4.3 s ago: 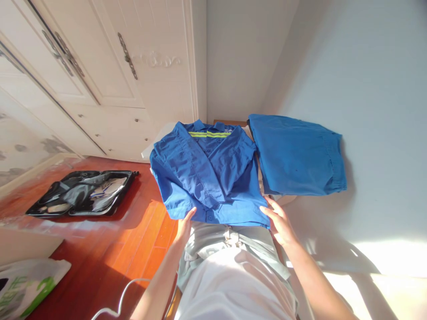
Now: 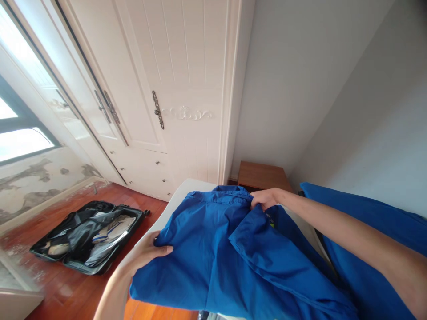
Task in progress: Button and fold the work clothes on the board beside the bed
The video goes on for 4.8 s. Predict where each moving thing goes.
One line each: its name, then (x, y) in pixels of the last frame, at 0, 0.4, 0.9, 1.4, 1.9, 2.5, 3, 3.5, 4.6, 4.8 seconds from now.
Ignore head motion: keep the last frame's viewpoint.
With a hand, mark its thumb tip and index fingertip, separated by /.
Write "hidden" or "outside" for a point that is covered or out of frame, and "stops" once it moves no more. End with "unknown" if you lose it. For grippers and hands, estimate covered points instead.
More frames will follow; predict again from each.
blue work jacket with yellow reflective stripes: (223, 253) (223, 251) (221, 250) (226, 244) (226, 245) (224, 245) (226, 242) (225, 235) (227, 231) (232, 238)
right hand: (252, 211)/(249, 210) (240, 207)/(236, 205) (245, 244)/(245, 199) (293, 207)/(287, 199) (264, 203)/(264, 189) (264, 209)/(261, 204) (262, 199)/(260, 198) (261, 192)/(259, 191) (309, 279)/(311, 241) (333, 310)/(318, 264)

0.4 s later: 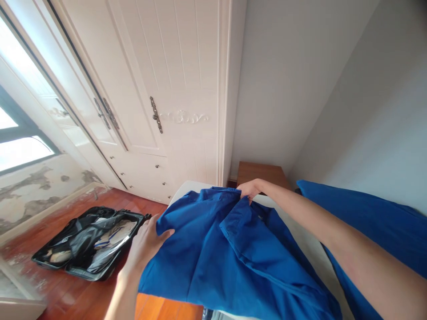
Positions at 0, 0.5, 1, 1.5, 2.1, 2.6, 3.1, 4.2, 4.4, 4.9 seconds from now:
blue work jacket with yellow reflective stripes: (223, 249) (221, 248) (226, 242) (227, 243) (224, 243) (226, 240) (226, 234) (227, 229) (231, 235) (228, 246)
left hand: (173, 228)/(164, 216) (203, 232)/(193, 213) (198, 229)/(191, 213) (189, 195)/(183, 195) (186, 185)/(179, 190) (189, 190)/(181, 196) (183, 190)/(180, 194) (155, 255)/(142, 247) (153, 246)/(141, 239) (145, 243)/(141, 241)
right hand: (239, 205)/(234, 204) (244, 240)/(243, 198) (290, 204)/(284, 196) (262, 201)/(262, 188) (263, 206)/(260, 202) (260, 197)/(259, 196) (260, 190)/(258, 189) (306, 272)/(307, 235) (329, 300)/(315, 257) outside/(335, 303)

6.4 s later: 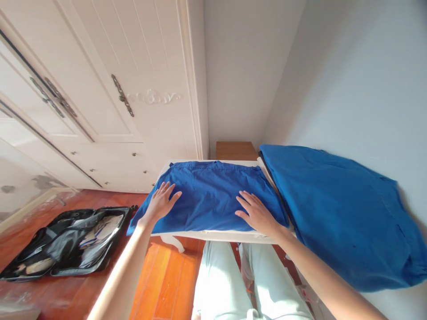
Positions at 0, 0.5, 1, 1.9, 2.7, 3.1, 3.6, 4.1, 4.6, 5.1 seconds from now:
blue work jacket with yellow reflective stripes: (210, 196) (210, 196) (210, 196) (212, 195) (209, 196) (219, 197) (214, 199) stops
left hand: (178, 194)/(173, 186) (187, 193)/(182, 185) (201, 198)/(202, 189) (227, 218)/(225, 219) (210, 210)/(214, 201) (196, 197)/(190, 187) (197, 181)/(195, 174) (201, 179)/(193, 169) (183, 175)/(175, 170) (183, 174)/(175, 170)
right hand: (240, 211)/(238, 197) (245, 214)/(245, 197) (272, 236)/(262, 217) (268, 233)/(267, 239) (289, 216)/(286, 217) (280, 223)/(284, 217) (248, 199)/(247, 186) (221, 178)/(222, 170) (239, 172)/(242, 166) (242, 172)/(244, 161)

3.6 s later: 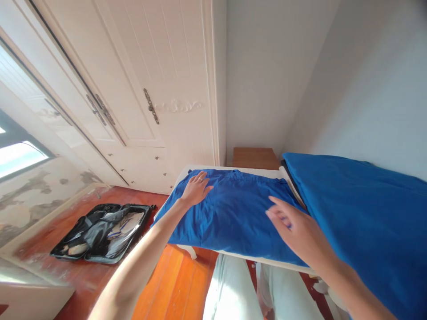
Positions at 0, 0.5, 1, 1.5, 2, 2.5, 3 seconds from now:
left hand: (213, 189)/(212, 180) (217, 186)/(210, 175) (200, 181)/(192, 175) (200, 179)/(192, 175) (201, 181)/(194, 175) (198, 184)/(193, 174) (196, 220)/(199, 201)
right hand: (271, 215)/(269, 199) (238, 187)/(239, 178) (259, 181)/(262, 175) (262, 181)/(265, 169) (264, 180)/(269, 174) (259, 180)/(267, 171) (252, 237)/(241, 219)

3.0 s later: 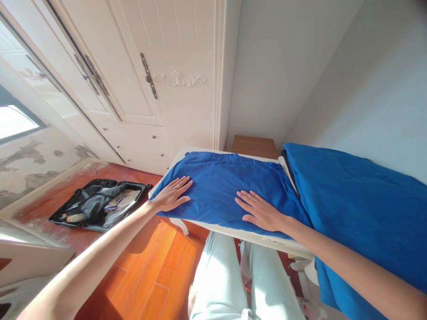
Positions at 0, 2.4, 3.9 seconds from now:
left hand: (189, 199)/(193, 182) (204, 180)/(204, 167) (162, 209)/(162, 208)
right hand: (242, 219)/(233, 201) (235, 184)/(235, 169) (220, 260)/(212, 238)

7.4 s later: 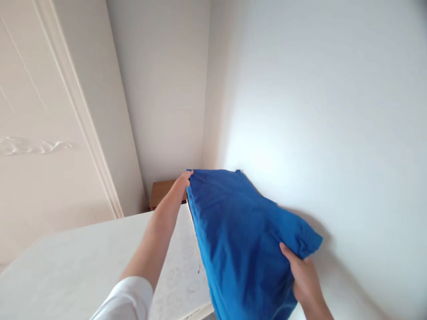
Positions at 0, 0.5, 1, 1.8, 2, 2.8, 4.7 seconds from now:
left hand: (193, 170)/(194, 173) (194, 180)/(192, 181) (228, 207)/(223, 195) (232, 216)/(227, 203) (232, 216)/(227, 203) (245, 267)/(232, 236) unknown

